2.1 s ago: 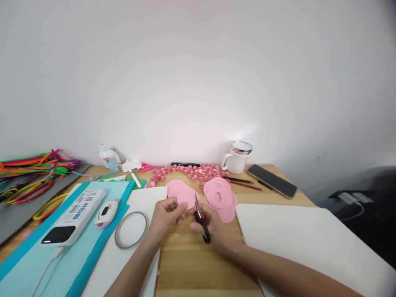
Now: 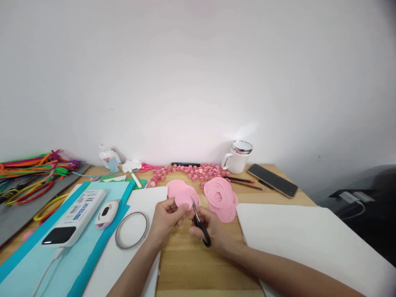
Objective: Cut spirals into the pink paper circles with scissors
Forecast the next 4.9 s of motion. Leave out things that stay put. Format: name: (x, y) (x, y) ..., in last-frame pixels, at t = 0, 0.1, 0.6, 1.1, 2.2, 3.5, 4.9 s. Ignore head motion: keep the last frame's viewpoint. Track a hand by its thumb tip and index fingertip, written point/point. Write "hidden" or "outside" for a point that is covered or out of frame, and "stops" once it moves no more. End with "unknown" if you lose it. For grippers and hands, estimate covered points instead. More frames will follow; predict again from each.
left hand: (189, 204)/(185, 214) (188, 204)/(184, 213) (188, 201)/(183, 212) (193, 207)/(187, 219) (190, 205)/(183, 217) (191, 204)/(184, 219) (191, 206)/(186, 223)

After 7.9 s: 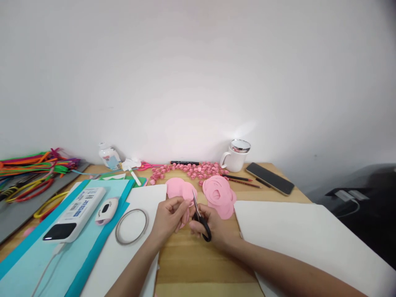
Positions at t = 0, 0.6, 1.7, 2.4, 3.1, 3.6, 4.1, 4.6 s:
black-handled scissors: (199, 217) (199, 218) (199, 217) (198, 218) (212, 191) (184, 203) (183, 209) (195, 211)
pink paper circle: (188, 198) (189, 199) (188, 200) (183, 202) (178, 214) (175, 218) (176, 221) (191, 234)
left hand: (191, 200)/(188, 214) (191, 201)/(189, 215) (191, 202)/(187, 217) (182, 195)/(183, 205) (186, 203)/(183, 213) (149, 185)/(154, 192) (164, 188)/(164, 185) (180, 203)/(182, 196)
right hand: (187, 226)/(192, 223) (188, 228)/(193, 218) (188, 229)/(191, 216) (186, 230)/(192, 221) (199, 196)/(204, 191) (183, 211)/(182, 199) (189, 215)/(184, 204) (202, 219)/(195, 206)

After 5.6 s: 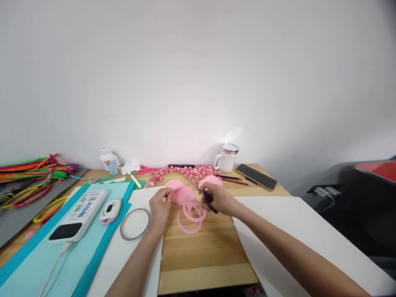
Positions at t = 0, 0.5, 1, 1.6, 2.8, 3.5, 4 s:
black-handled scissors: (206, 198) (236, 158) (223, 174) (201, 203) (200, 205) stops
pink paper circle: (192, 215) (218, 172) (215, 187) stops
pink paper circle: (175, 190) (173, 183) (175, 185) (173, 183) (181, 192) stops
left hand: (172, 193)/(174, 193) (168, 189)/(166, 189) (172, 188)/(171, 190) (179, 190)/(178, 188) (192, 197)/(193, 210) (192, 198)/(191, 214) (192, 198)/(190, 215)
right hand: (206, 204)/(201, 195) (226, 167)/(230, 159) (213, 180)/(214, 177) (193, 212)/(196, 206) (196, 211)/(197, 209) (195, 214)/(197, 211) (194, 212)/(197, 211)

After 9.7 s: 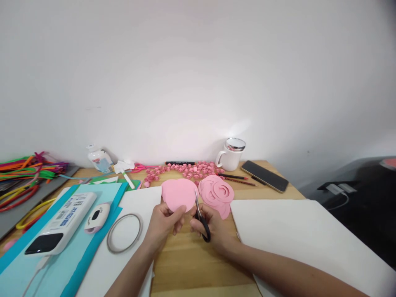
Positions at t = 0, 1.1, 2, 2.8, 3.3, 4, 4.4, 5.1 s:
left hand: (188, 206)/(183, 223) (187, 206)/(178, 221) (188, 208)/(179, 223) (184, 203)/(181, 214) (188, 207)/(179, 220) (183, 202)/(181, 212) (186, 206)/(179, 218) (185, 206)/(177, 219)
right hand: (188, 222)/(193, 218) (189, 222)/(194, 217) (189, 226)/(194, 214) (187, 223)/(193, 217) (188, 225)/(194, 208) stops

